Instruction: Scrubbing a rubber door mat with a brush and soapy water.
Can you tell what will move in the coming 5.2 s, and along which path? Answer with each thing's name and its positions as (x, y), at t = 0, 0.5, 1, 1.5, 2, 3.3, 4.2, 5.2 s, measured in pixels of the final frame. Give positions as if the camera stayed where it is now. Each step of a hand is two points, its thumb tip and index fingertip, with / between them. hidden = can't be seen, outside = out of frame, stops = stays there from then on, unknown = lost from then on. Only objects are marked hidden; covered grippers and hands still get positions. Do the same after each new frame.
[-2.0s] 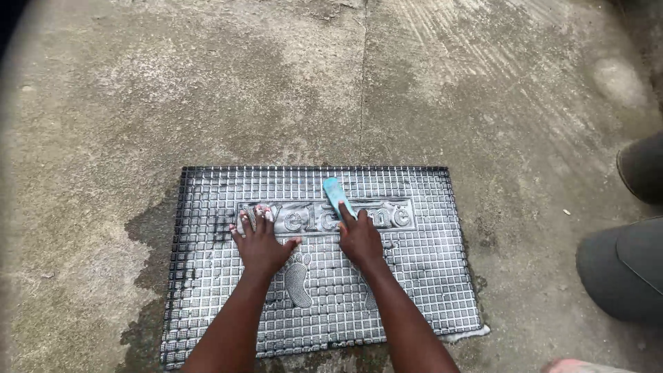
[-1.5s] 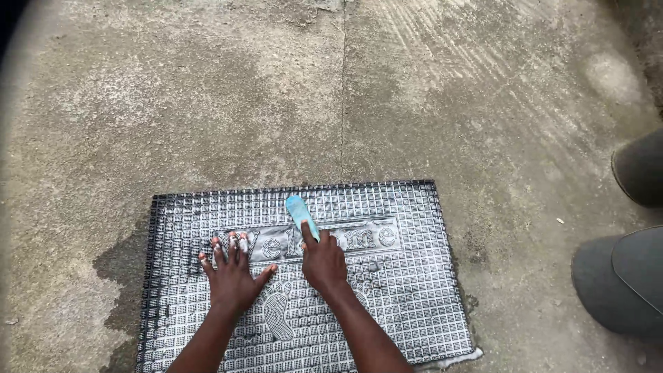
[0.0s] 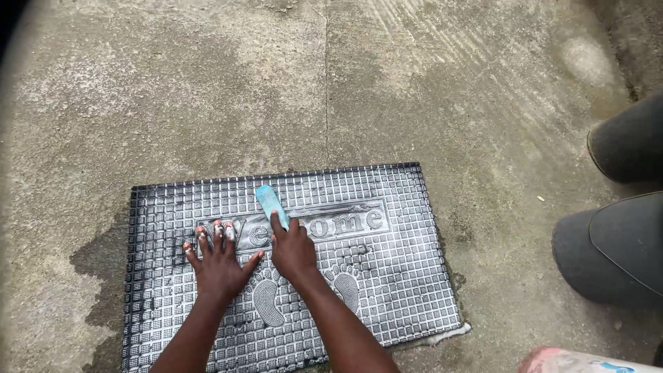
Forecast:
light blue scrub brush: (278, 219) (351, 211) (403, 183) (317, 184) (355, 171) (318, 219) (368, 221) (193, 259)
left hand: (260, 253)/(227, 226) (266, 252)/(232, 225) (264, 249)/(230, 220) (268, 252)/(236, 221) (271, 252)/(237, 220) (268, 252)/(234, 219) (207, 267)/(169, 238) (173, 259)/(154, 237)
right hand: (281, 232)/(285, 207) (342, 227)/(351, 204) (395, 193)/(404, 173) (316, 200)/(310, 179) (349, 185)/(353, 165) (313, 240)/(317, 216) (355, 231)/(361, 209) (191, 277)/(191, 249)

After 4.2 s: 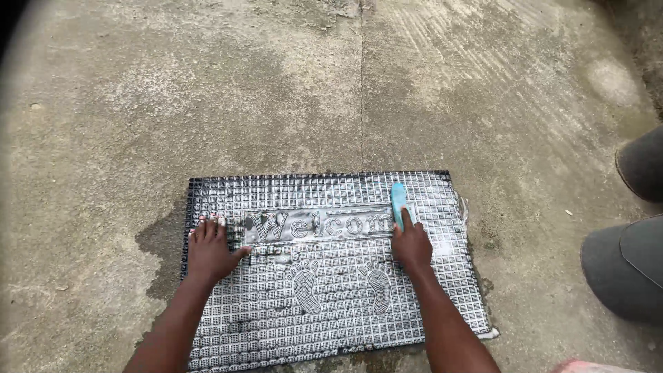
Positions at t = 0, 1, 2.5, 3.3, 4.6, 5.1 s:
light blue scrub brush: (401, 217) (243, 236) (327, 194) (371, 174) (402, 221) (270, 268)
left hand: (251, 247)/(219, 219) (226, 235)/(211, 214) (210, 230)/(194, 208) (211, 229)/(196, 208) (206, 233)/(191, 210) (207, 235)/(193, 211)
right hand: (388, 225)/(395, 206) (240, 252)/(242, 228) (317, 195)/(320, 174) (351, 171)/(358, 154) (390, 222)/(397, 202) (279, 283)/(276, 254)

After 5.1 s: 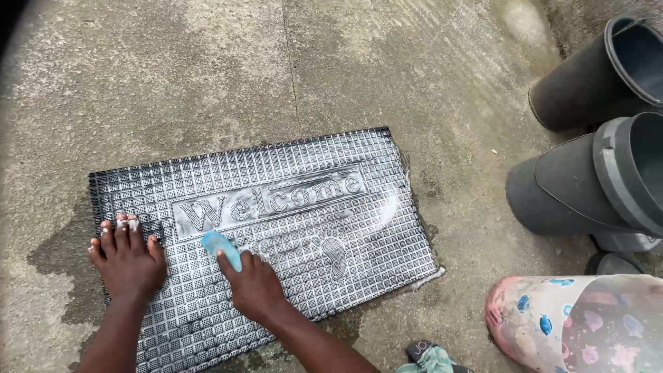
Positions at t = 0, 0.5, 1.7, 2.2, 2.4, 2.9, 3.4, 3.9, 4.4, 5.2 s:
light blue scrub brush: (233, 258) (312, 253) (254, 253) (202, 231) (223, 313) (189, 275) (137, 248) (94, 243) (99, 260) (110, 338)
left hand: (153, 237)/(130, 215) (149, 237)/(128, 216) (181, 272)/(151, 255) (168, 267)/(143, 250) (143, 284)/(145, 259) (145, 305)/(134, 278) (161, 325)/(144, 303) (159, 348)/(148, 328) (154, 353)/(153, 343) (75, 353)/(54, 361)
right hand: (246, 270)/(237, 242) (301, 257)/(304, 230) (244, 260)/(242, 232) (192, 243)/(189, 213) (213, 323)/(206, 293) (177, 281)/(168, 255) (123, 256)/(115, 229) (82, 259)/(65, 234) (83, 272)/(68, 248) (141, 350)/(126, 343)

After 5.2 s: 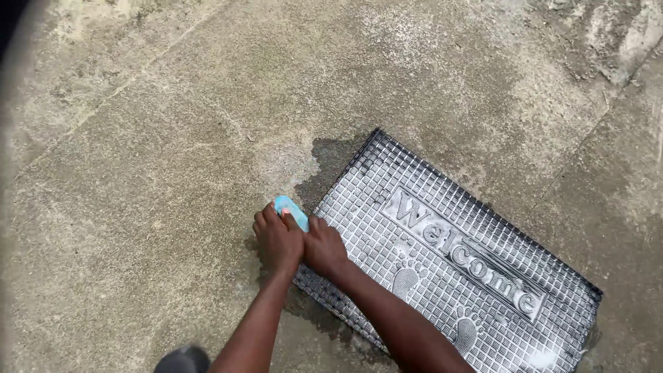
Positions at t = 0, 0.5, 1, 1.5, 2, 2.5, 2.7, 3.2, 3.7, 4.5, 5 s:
light blue scrub brush: (299, 221) (352, 185) (359, 169) (498, 196) (511, 243) (462, 244) (456, 217) (476, 233) (545, 267) (547, 265) (614, 321)
left hand: (289, 211)/(276, 202) (351, 256)/(341, 207) (343, 243)/(339, 222) (350, 250)/(345, 222) (410, 218)/(404, 175) (428, 220)/(415, 187) (425, 201)/(433, 172) (438, 236)/(430, 193) (449, 239)/(444, 189) (456, 240)/(445, 188) (460, 241)/(447, 193)
right hand: (302, 246)/(302, 233) (353, 197)/(345, 179) (362, 181)/(359, 158) (494, 186)/(514, 174) (496, 240)/(512, 226) (449, 241)/(466, 225) (441, 226)/(453, 207) (468, 227)/(484, 215) (540, 257)/(560, 250) (539, 254)/(564, 254) (601, 316)/(624, 312)

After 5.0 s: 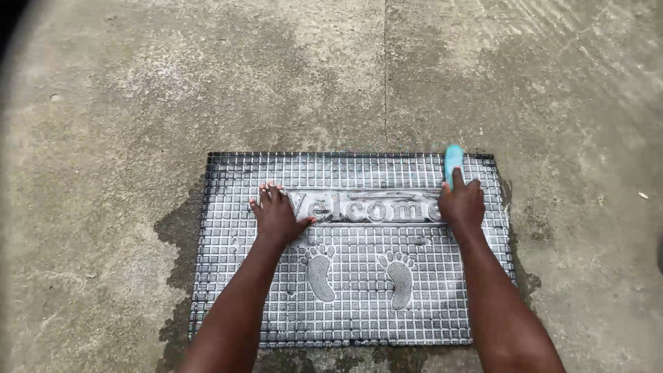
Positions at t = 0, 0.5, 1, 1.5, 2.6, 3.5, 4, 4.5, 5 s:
light blue scrub brush: (454, 180) (367, 199) (305, 227) (315, 245) (418, 203) (456, 274) (439, 198) (329, 171) (292, 209)
left hand: (313, 216)/(274, 187) (298, 224)/(268, 193) (272, 205)/(258, 187) (258, 224)/(236, 200) (251, 228)/(230, 206) (247, 230)/(225, 207) (253, 230)/(232, 207) (243, 221)/(221, 199) (246, 214)/(241, 211)
right hand: (444, 185)/(455, 167) (362, 214)/(364, 191) (305, 242)/(311, 217) (301, 263)/(312, 234) (405, 211)/(418, 193) (448, 268)/(463, 252) (430, 193)/(443, 181) (321, 180)/(323, 162) (283, 204)/(293, 186)

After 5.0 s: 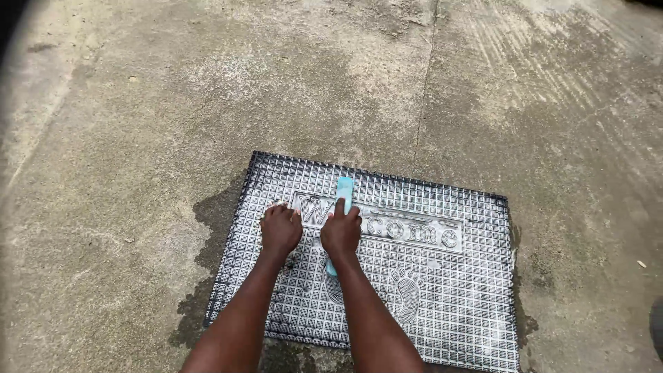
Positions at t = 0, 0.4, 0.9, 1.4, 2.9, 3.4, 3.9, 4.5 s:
light blue scrub brush: (340, 218) (312, 210) (279, 237) (252, 219) (245, 163) (266, 152) (258, 257) (239, 274)
left hand: (297, 215)/(291, 212) (317, 226)/(300, 207) (281, 250)/(274, 231) (265, 227)/(259, 208) (261, 161)/(254, 145) (282, 155)/(276, 139) (268, 272)/(263, 248) (252, 283)/(243, 261)
right hand: (333, 212)/(344, 197) (351, 225)/(359, 207) (349, 226)/(357, 208) (353, 227)/(360, 207) (353, 227)/(362, 206) (353, 225)/(361, 205) (353, 224)/(362, 204) (337, 237)/(356, 216)

